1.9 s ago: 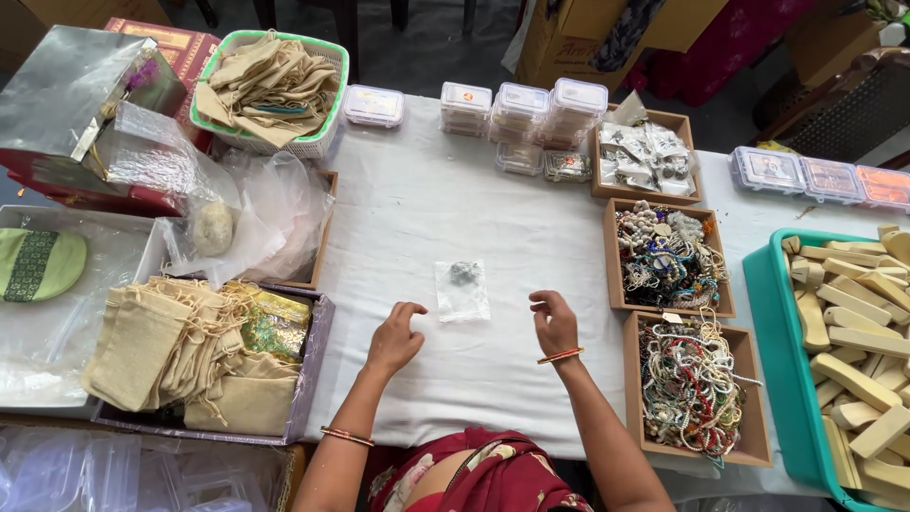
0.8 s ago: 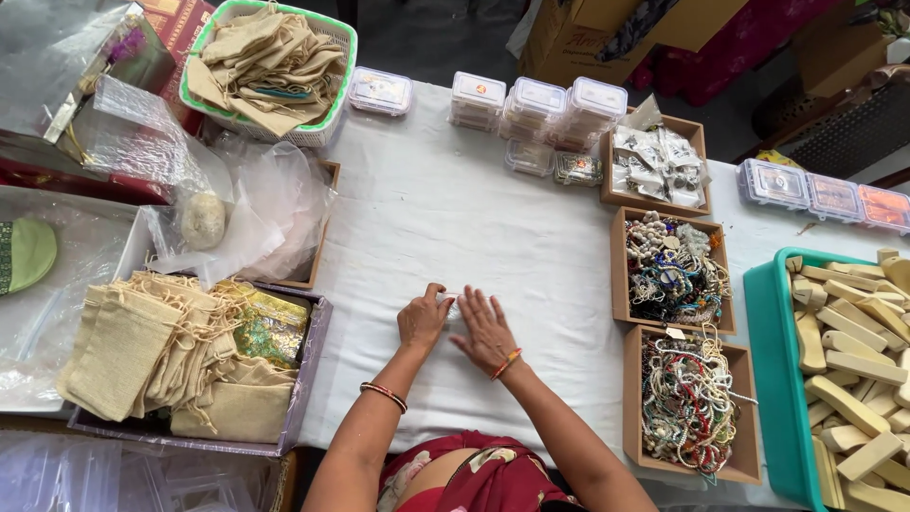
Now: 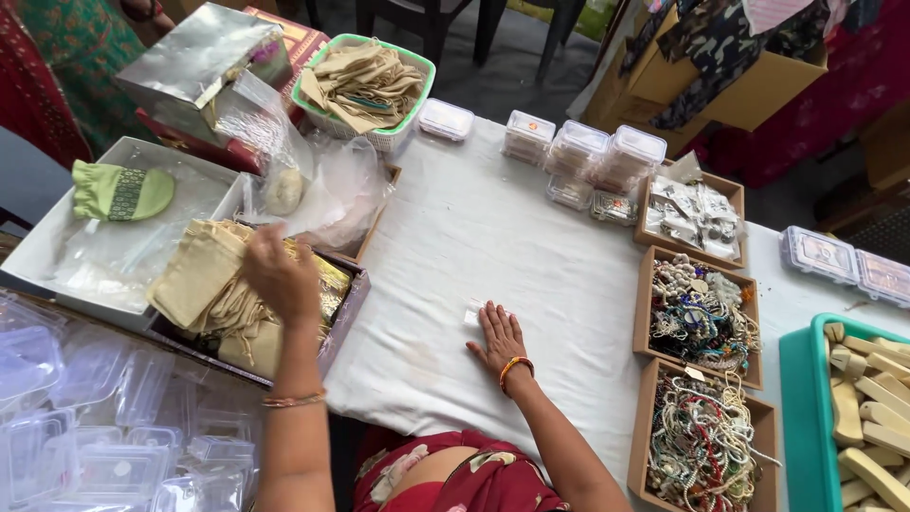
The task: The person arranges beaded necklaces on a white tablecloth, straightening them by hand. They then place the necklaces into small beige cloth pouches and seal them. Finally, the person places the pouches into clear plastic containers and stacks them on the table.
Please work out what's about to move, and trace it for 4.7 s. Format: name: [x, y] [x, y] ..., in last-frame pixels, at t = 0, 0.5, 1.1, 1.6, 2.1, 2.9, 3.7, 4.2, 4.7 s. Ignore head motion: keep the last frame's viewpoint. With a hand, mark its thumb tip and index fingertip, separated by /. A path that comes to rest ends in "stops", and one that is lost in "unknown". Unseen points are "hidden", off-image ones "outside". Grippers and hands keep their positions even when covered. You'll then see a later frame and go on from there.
beige cloth pouch: hidden [199, 258] [205, 223] [462, 272] stops
left hand: [301, 241]/[282, 228] [263, 246]/[213, 252] [206, 237]/[212, 244] [463, 305]/[465, 298] [457, 305]/[461, 297] [454, 311]/[466, 293] stops
right hand: [468, 342]/[483, 307] [469, 344]/[483, 310] [470, 346]/[485, 311] [476, 345]/[488, 312] [492, 336]/[505, 323] [470, 323]/[472, 326] [478, 300]/[481, 303] [471, 314]/[478, 310] [473, 304]/[485, 305]

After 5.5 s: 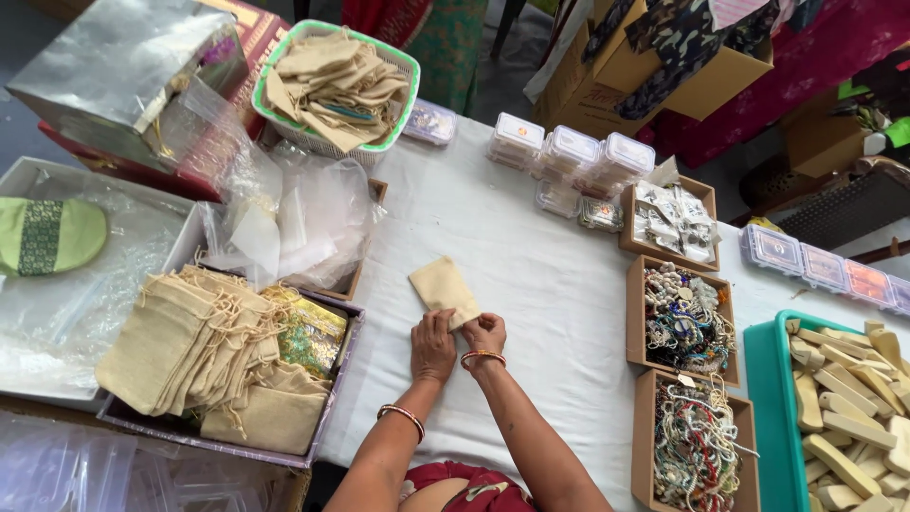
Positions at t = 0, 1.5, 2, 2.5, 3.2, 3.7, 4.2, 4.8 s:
beige cloth pouch: [444, 292] [473, 304] [472, 309] [476, 308] [478, 309] [491, 322] [489, 304] [485, 332]
left hand: [447, 335]/[451, 310] [458, 335]/[462, 325] [454, 337]/[457, 332] [459, 329]/[468, 324] [460, 351]/[470, 338] [481, 300]/[490, 292] [467, 327]/[482, 324] [468, 358]/[472, 351]
right hand: [466, 320]/[481, 312] [488, 326]/[487, 318] [496, 341]/[496, 337] [489, 339]/[484, 326] [492, 357]/[481, 335] [509, 311]/[504, 313] [494, 343]/[491, 338] [490, 357]/[485, 350]

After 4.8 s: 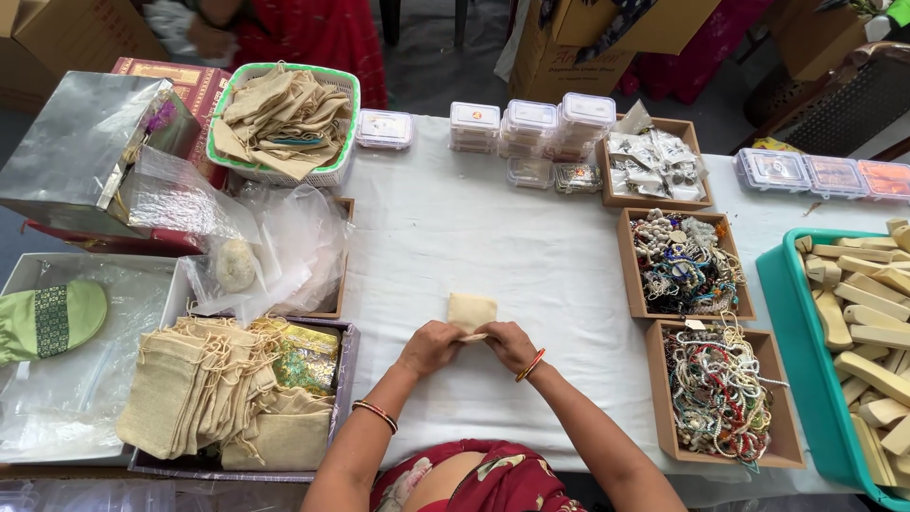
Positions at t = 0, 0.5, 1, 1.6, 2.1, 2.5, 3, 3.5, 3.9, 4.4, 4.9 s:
beige cloth pouch: [472, 314] [479, 323] [477, 323] [474, 324] [473, 327] [474, 327] [469, 334] [477, 339] stops
clear plastic lidded container: hidden hidden hidden hidden hidden hidden hidden hidden outside outside [191, 429]
left hand: [461, 344]/[464, 336] [468, 314]/[473, 298] [463, 314]/[470, 298] [469, 318]/[461, 310] [473, 315]/[469, 315] [472, 309]/[456, 302] [464, 317]/[461, 291] [338, 340]/[340, 330] outside [113, 502]/outside unknown
right hand: [482, 338]/[476, 332] [489, 322]/[485, 312] [485, 322]/[486, 300] [491, 319]/[491, 313] [484, 320]/[487, 318] [483, 312]/[484, 301] [466, 327]/[460, 310] [483, 332]/[482, 326] [492, 329]/[493, 325] stops

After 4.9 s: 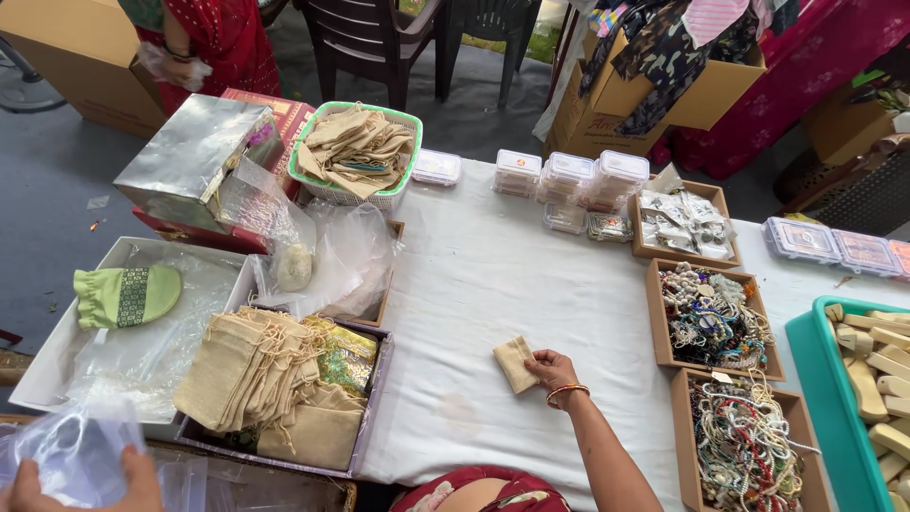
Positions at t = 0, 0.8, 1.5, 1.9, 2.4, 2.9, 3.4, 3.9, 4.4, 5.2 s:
beige cloth pouch: [516, 364] [564, 350] [472, 348] [481, 348] [484, 354] hidden hidden hidden hidden hidden
clear plastic lidded container: [242, 411] [488, 328] [477, 343] [484, 341] [487, 342] [486, 348] [484, 352] [482, 357] [566, 351] [657, 139]
right hand: [526, 358]/[529, 355] [570, 353]/[575, 349] [486, 352]/[487, 352] [488, 366]/[484, 359] [502, 345]/[525, 320] [496, 375]/[500, 362] [498, 380]/[502, 353] [485, 384]/[491, 353] [568, 364]/[565, 334] [661, 162]/[661, 130]

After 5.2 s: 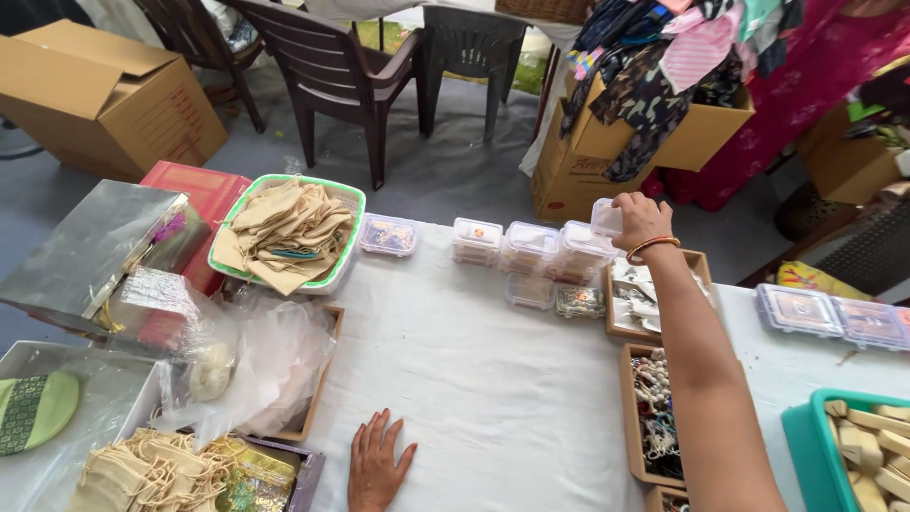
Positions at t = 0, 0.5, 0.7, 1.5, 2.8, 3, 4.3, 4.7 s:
clear plastic lidded container: [610, 218] [592, 222] [593, 225] [604, 227] stops
dark beaded necklace: hidden hidden hidden hidden outside outside [465, 429] [474, 425]
left hand: [413, 444]/[399, 417] [417, 438]/[403, 411] [418, 438]/[404, 411] [423, 461]/[410, 413] [415, 487]/[414, 438] [416, 490]/[416, 440] [443, 484]/[443, 446] [436, 478]/[444, 464]
right hand: [617, 241]/[616, 206] [598, 243]/[597, 210] [599, 245]/[599, 211] outside outside outside [489, 449]/[501, 439] [456, 446]/[455, 409]

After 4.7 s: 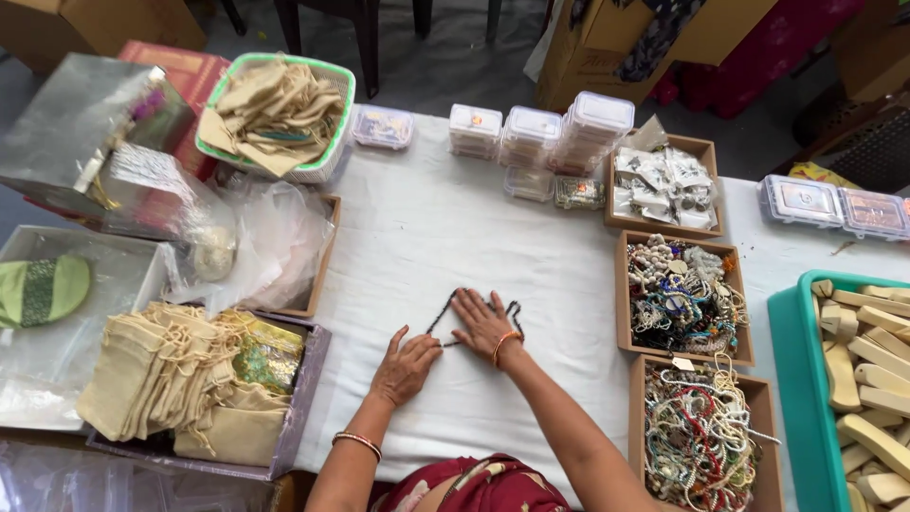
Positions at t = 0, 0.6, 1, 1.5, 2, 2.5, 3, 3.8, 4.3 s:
left hand: [434, 357]/[442, 346] [422, 347]/[418, 328] [425, 351]/[422, 318] [430, 352]/[415, 315] [428, 350]/[413, 315] [428, 351]/[413, 315] [428, 351]/[410, 314] [426, 351]/[401, 314] [427, 351]/[416, 315]
right hand: [452, 332]/[451, 300] [500, 325]/[502, 308] [454, 343]/[458, 305] [430, 347]/[439, 309] [449, 335]/[459, 303] [470, 329]/[495, 298] [476, 318]/[505, 291] [427, 332]/[442, 296] [459, 349]/[470, 332]

